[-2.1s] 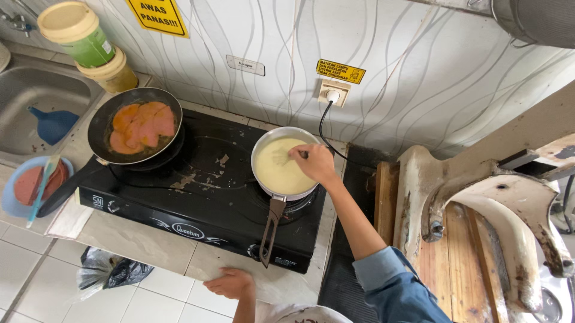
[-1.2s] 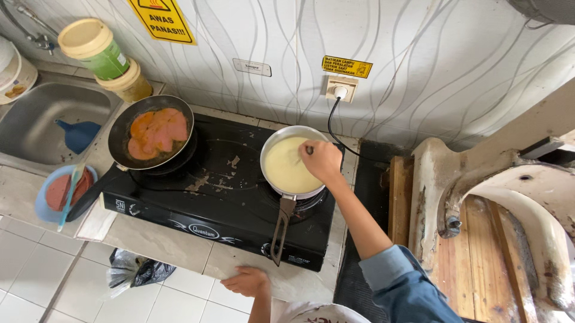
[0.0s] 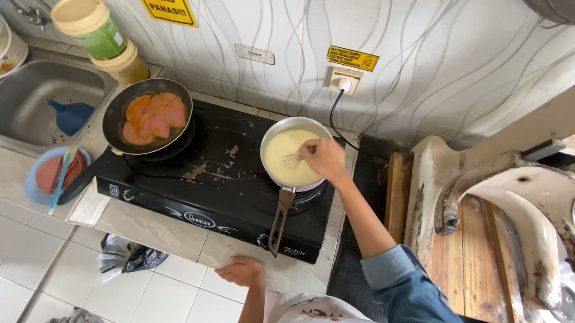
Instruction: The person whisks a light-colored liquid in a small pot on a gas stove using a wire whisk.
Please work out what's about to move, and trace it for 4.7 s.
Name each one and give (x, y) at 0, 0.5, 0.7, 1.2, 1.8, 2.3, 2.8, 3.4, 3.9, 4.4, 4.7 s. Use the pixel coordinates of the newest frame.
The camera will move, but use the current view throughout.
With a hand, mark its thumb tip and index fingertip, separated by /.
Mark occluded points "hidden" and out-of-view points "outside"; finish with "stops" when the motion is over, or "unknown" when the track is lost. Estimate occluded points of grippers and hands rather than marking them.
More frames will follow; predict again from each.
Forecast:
wire whisk: (300, 156) (308, 152) (307, 166) (317, 158) (321, 170) (299, 173) (313, 151) (306, 141) (311, 143) (288, 155) (323, 152)
right hand: (301, 149)/(300, 151) (309, 151)/(309, 153) (310, 162)/(307, 163) (317, 153)/(318, 158) (323, 161)/(323, 161) (303, 167)/(300, 170) (315, 148)/(314, 150) (306, 139)/(309, 140) (313, 136)/(316, 140) (289, 153)/(285, 157) (324, 146)/(329, 151)

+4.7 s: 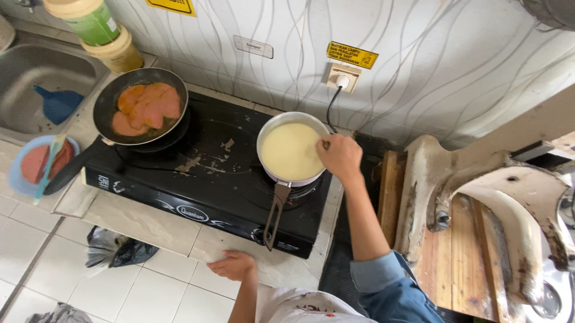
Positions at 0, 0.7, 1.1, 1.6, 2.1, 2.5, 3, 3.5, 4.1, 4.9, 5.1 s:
wire whisk: (319, 146) (319, 150) (314, 148) (298, 162) (323, 146) (280, 149) (306, 139) (298, 158) (316, 147) (303, 149) (315, 149)
right hand: (320, 141)/(324, 146) (315, 146)/(316, 147) (315, 142)/(317, 145) (303, 161)/(301, 162) (326, 140)/(329, 144) (281, 148)/(278, 150) (308, 135)/(307, 137) (302, 157)/(299, 159) (313, 142)/(315, 145) (305, 148)/(302, 147) (317, 143)/(316, 146)

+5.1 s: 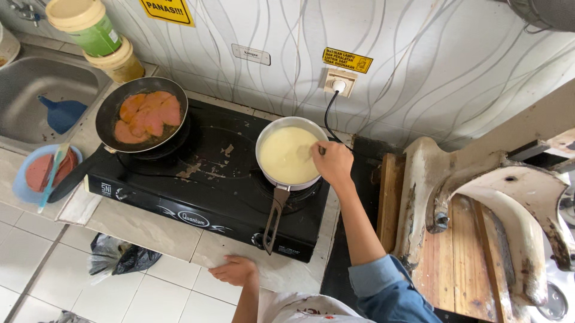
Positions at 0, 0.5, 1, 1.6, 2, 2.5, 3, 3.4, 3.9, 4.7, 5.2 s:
wire whisk: (312, 152) (293, 140) (317, 152) (310, 151) (315, 151) (308, 151) (301, 164) (307, 157) (302, 146) (280, 154) (307, 146)
right hand: (313, 145)/(313, 149) (292, 139)/(292, 139) (319, 150)/(320, 153) (325, 145)/(318, 146) (316, 145)/(318, 145) (310, 149)/(310, 151) (305, 160)/(304, 165) (311, 153)/(311, 159) (304, 144)/(304, 147) (283, 153)/(280, 157) (307, 140)/(313, 144)

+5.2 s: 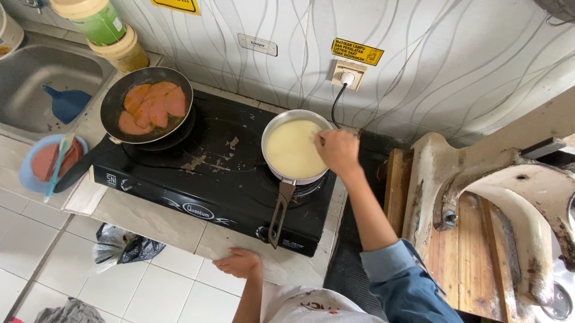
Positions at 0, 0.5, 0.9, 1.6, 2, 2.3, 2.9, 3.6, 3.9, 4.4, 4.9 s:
wire whisk: (315, 139) (323, 140) (324, 151) (318, 140) (309, 141) (301, 140) (327, 155) (308, 158) (307, 152) (323, 140) (300, 145)
right hand: (316, 133)/(322, 138) (324, 135)/(327, 137) (322, 145)/(323, 150) (320, 137)/(323, 141) (311, 139)/(307, 139) (301, 139)/(302, 140) (331, 152)/(328, 153) (312, 150)/(310, 154) (308, 150)/(304, 155) (325, 134)/(324, 135) (302, 143)/(301, 144)

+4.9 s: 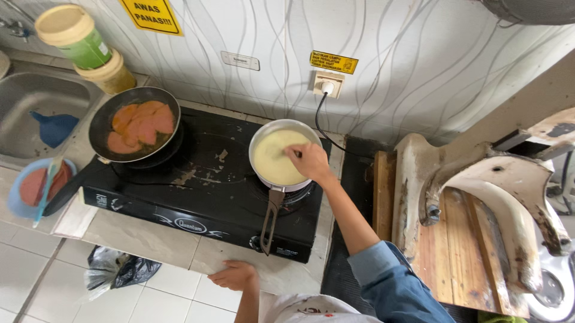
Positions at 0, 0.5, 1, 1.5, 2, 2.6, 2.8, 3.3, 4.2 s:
wire whisk: (287, 153) (300, 146) (289, 173) (289, 155) (296, 164) (292, 160) (298, 144) (299, 152) (282, 153)
right hand: (288, 151)/(287, 151) (300, 141)/(304, 144) (291, 171)/(291, 175) (291, 154)/(288, 157) (299, 158)/(297, 160) (294, 157)/(293, 158) (296, 143)/(299, 140) (301, 146)/(300, 148) (285, 149)/(284, 152)

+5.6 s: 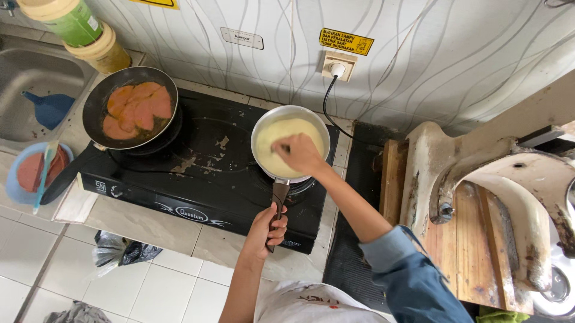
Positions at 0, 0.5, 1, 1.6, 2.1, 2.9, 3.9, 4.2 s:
wire whisk: (279, 146) (282, 142) (307, 144) (299, 156) (302, 133) (280, 144) (300, 139) (303, 139)
right hand: (278, 144)/(278, 146) (288, 141)/(283, 142) (304, 148)/(303, 151) (300, 153)/(300, 154) (303, 136)/(310, 142) (289, 143)/(282, 141) (304, 141)/(307, 142) (308, 141)/(314, 146)

